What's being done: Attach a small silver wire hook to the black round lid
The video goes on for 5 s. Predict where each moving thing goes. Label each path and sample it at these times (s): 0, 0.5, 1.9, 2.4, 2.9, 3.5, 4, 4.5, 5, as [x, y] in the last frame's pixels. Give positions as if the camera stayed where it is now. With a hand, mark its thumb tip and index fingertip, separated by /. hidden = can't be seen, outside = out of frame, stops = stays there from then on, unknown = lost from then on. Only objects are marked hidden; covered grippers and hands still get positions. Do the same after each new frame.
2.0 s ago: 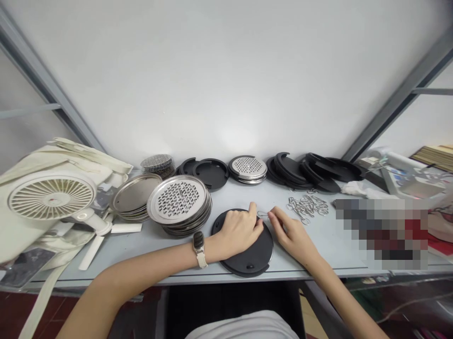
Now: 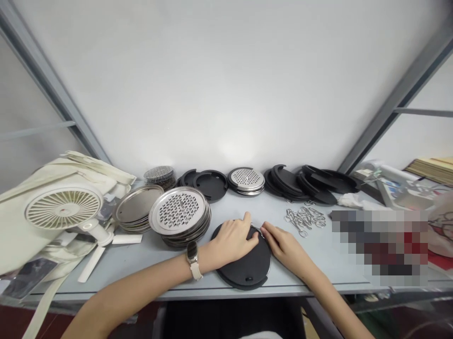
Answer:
left hand: [257, 234]/[250, 227] [255, 236]/[259, 223] [257, 240]/[258, 225] [258, 240]/[258, 223] [257, 240]/[258, 224] [257, 241]/[258, 228] [258, 242]/[259, 223] [258, 242]/[260, 227] [258, 242]/[259, 227]

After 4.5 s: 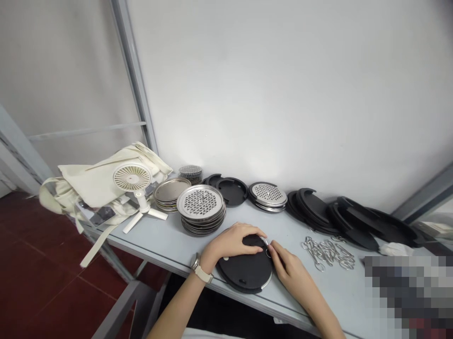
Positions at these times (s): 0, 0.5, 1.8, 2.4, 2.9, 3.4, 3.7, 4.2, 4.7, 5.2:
left hand: [263, 251]/[269, 238] [263, 251]/[267, 239] [262, 250]/[269, 238] [262, 251]/[266, 228] [261, 250]/[267, 237] stops

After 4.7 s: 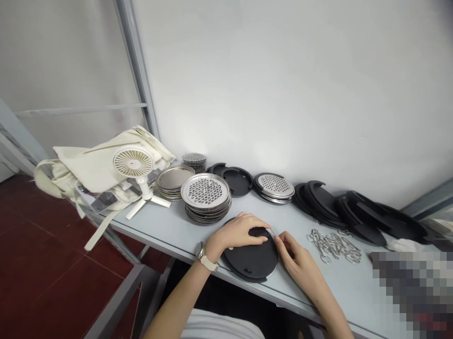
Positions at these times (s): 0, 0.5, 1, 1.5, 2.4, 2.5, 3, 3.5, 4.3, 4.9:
right hand: [275, 240]/[282, 252] [274, 240]/[279, 248] [275, 240]/[278, 243] [276, 241]/[282, 251] [281, 239]/[282, 245] [281, 239]/[282, 245] [278, 239]/[278, 249] [277, 240]/[279, 249] stops

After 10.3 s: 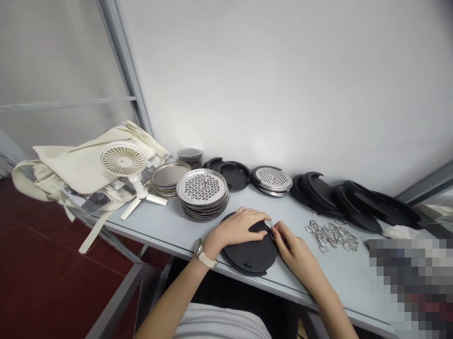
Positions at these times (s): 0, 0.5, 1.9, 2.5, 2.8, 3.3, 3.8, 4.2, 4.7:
left hand: [267, 233]/[275, 221] [268, 234]/[273, 225] [268, 234]/[274, 227] [268, 234]/[273, 227] [268, 234]/[274, 229] [265, 224]/[271, 228] [267, 222]/[272, 226] [269, 234]/[262, 227] [271, 234]/[266, 229]

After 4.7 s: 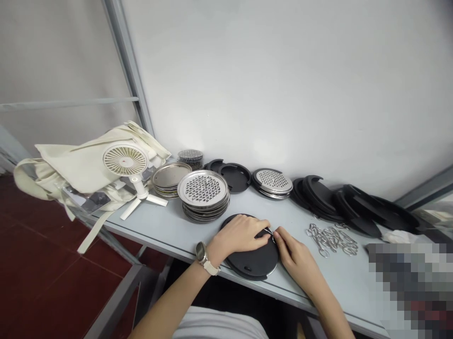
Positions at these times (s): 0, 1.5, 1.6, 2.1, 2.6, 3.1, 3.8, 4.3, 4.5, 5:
left hand: [271, 237]/[266, 232] [269, 237]/[272, 227] [269, 237]/[273, 227] [270, 237]/[273, 228] [270, 237]/[270, 226] [269, 236]/[271, 227] [269, 237]/[268, 227] [269, 237]/[270, 228] [269, 237]/[270, 230] [269, 237]/[268, 223]
right hand: [275, 235]/[275, 244] [275, 236]/[279, 247] [275, 237]/[279, 247] [278, 236]/[282, 247] [276, 235]/[279, 246] [277, 235]/[281, 248] stops

